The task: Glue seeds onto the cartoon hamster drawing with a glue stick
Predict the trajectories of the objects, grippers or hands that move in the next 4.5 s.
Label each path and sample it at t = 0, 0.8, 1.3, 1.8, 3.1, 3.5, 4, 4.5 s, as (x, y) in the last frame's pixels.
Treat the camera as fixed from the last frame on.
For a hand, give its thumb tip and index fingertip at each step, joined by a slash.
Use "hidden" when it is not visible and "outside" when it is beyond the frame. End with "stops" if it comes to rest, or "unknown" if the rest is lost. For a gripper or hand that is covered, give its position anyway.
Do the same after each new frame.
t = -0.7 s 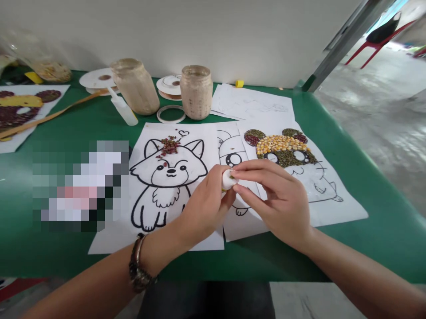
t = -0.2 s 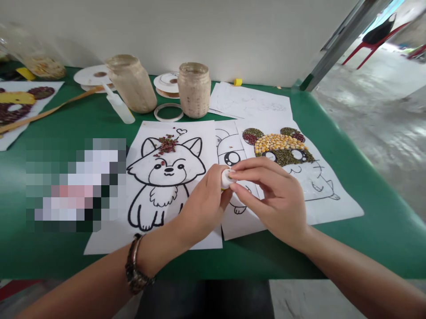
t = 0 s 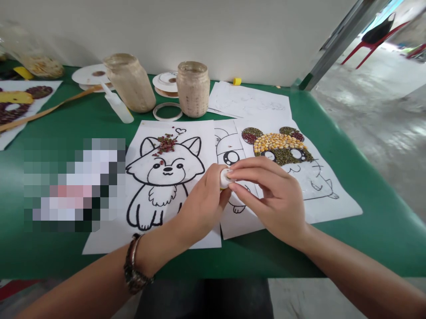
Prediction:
white and yellow glue stick: (224, 179) (227, 178) (226, 180) (229, 183) (231, 186) stops
small green seed: (228, 175) (230, 181) (233, 181) (282, 165) (277, 164) (278, 164) (279, 163) (275, 163)
left hand: (229, 184)/(233, 179) (226, 186)/(233, 180) (228, 185)/(234, 181) (234, 185)/(236, 183) (233, 189)/(236, 188) stops
right hand: (232, 182)/(226, 182) (237, 179)/(230, 184) (237, 181)/(232, 183) (286, 163)/(282, 162) (280, 164)/(277, 167) (281, 165)/(279, 167) (282, 164)/(278, 164) (278, 163)/(276, 164)

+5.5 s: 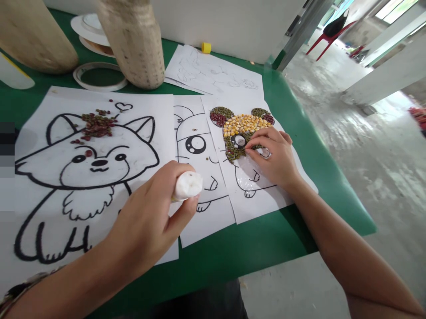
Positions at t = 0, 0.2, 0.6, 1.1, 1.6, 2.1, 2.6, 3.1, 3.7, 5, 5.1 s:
white and yellow glue stick: (188, 186) (188, 185) (200, 203) (198, 264) (201, 249) (179, 201) (187, 212) (183, 203) (181, 204) (180, 196) (182, 196)
small green seed: hidden hidden hidden hidden hidden hidden (196, 198) (182, 195) (183, 200) (189, 197) (191, 196)
left hand: (190, 188)/(194, 185) (190, 187)/(193, 184) (197, 205)/(204, 200) (197, 265)/(205, 248) (196, 244)/(203, 238) (191, 210)/(186, 209) (202, 218)/(197, 213) (197, 209)/(198, 203) (192, 208)/(185, 208) (194, 200)/(188, 198) (194, 199)/(189, 200)
right hand: (247, 149)/(247, 151) (251, 145)/(250, 148) (277, 129)/(273, 154) (125, 124)/(160, 143) (105, 129)/(101, 132) (109, 126)/(110, 130) (200, 198)/(190, 201) (198, 214)/(179, 199) (194, 211)/(174, 206) (201, 204)/(187, 203) (204, 199)/(189, 196)

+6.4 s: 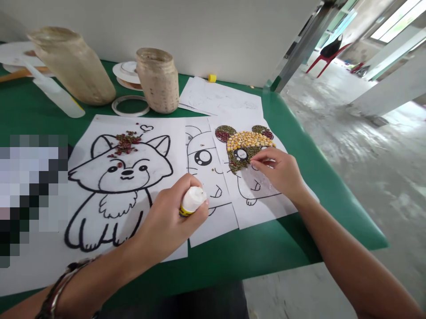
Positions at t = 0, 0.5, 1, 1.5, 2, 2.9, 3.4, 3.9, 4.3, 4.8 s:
white and yellow glue stick: (192, 200) (193, 202) (193, 202) (193, 202) (193, 202) (200, 217) (199, 212) (189, 206) (201, 198) (203, 198)
small green seed: hidden hidden hidden hidden hidden hidden hidden (186, 159) (206, 189) (205, 195)
left hand: (204, 200)/(196, 206) (206, 202)/(196, 207) (206, 201)/(197, 206) (205, 202)/(197, 208) (205, 203)/(197, 207) (203, 220)/(200, 217) (202, 216)/(198, 212) (206, 209)/(194, 211) (206, 207)/(215, 205) (205, 208)/(215, 202)
right hand: (252, 162)/(251, 164) (250, 162)/(248, 165) (251, 163)/(248, 167) (249, 163)/(248, 168) (252, 162)/(247, 167) (167, 140)/(178, 144) (141, 131)/(141, 134) (180, 158)/(180, 163) (214, 191)/(206, 195) (216, 201)/(201, 199)

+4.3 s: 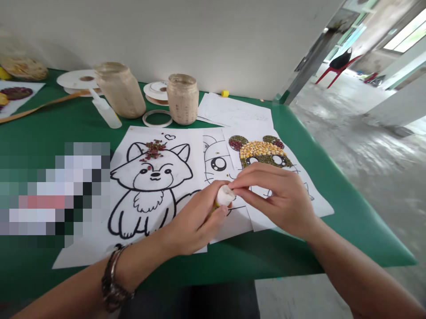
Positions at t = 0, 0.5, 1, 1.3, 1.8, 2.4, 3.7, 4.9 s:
white and yellow glue stick: (224, 197) (225, 196) (225, 199) (225, 199) (223, 195) (225, 196) (227, 199) (228, 204)
small green seed: (230, 188) (230, 192) (231, 196) (230, 196) (230, 195) (249, 182) (251, 178) hidden
left hand: (229, 204)/(235, 204) (228, 205)/(236, 200) (225, 208)/(234, 204) (226, 208)/(234, 202) (225, 204)/(230, 203) (227, 202)/(232, 201) (227, 206)/(236, 201) (229, 215)/(239, 204)
right hand: (236, 189)/(230, 192) (239, 198)/(227, 195) (236, 202)/(227, 200) (236, 202)/(227, 201) (236, 200)/(226, 199) (252, 182)/(249, 184) (253, 178)/(252, 182) (239, 165)/(252, 168)

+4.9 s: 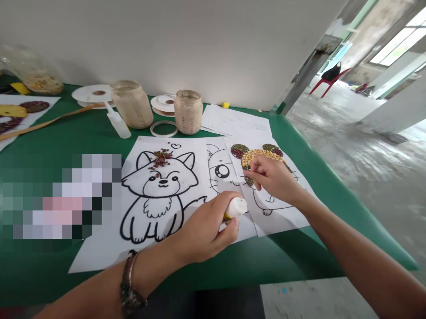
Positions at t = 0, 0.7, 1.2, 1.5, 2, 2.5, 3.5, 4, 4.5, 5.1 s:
white and yellow glue stick: (235, 208) (228, 227) (226, 224) (228, 220) (227, 217) (225, 214) (228, 223) stops
left hand: (236, 218)/(245, 208) (239, 243)/(227, 240) (239, 236)/(230, 236) (239, 231)/(230, 232) (239, 226)/(229, 229) (238, 222)/(228, 226) (240, 238)/(229, 234) (237, 237)/(229, 233) (235, 237)/(231, 232) (237, 233)/(230, 231)
right hand: (243, 172)/(255, 174) (167, 162)/(165, 163) (172, 160)/(168, 162) (171, 156)/(171, 158) (178, 157)/(181, 161) (189, 152)/(191, 155) (244, 215)/(234, 214) (241, 222)/(236, 218) (240, 225)/(238, 221) (242, 221)/(238, 221)

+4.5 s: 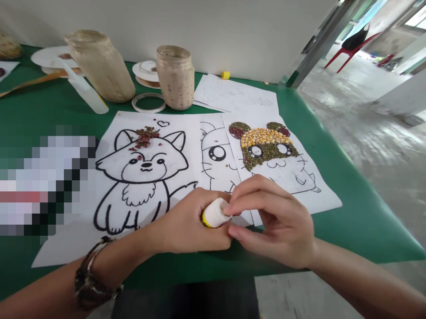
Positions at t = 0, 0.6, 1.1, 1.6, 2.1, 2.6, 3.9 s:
small green seed: (225, 213) (229, 214) (237, 208) (270, 160) (258, 168) (255, 167) hidden
left hand: (224, 232)/(219, 228) (227, 227)/(218, 226) (230, 223)/(218, 223) (228, 222)/(213, 223) stops
right hand: (230, 223)/(226, 219) (233, 216)/(228, 217) (238, 207)/(236, 210) (269, 164)/(270, 165) (258, 167)/(258, 168) (257, 166)/(255, 168) (267, 161)/(269, 164)

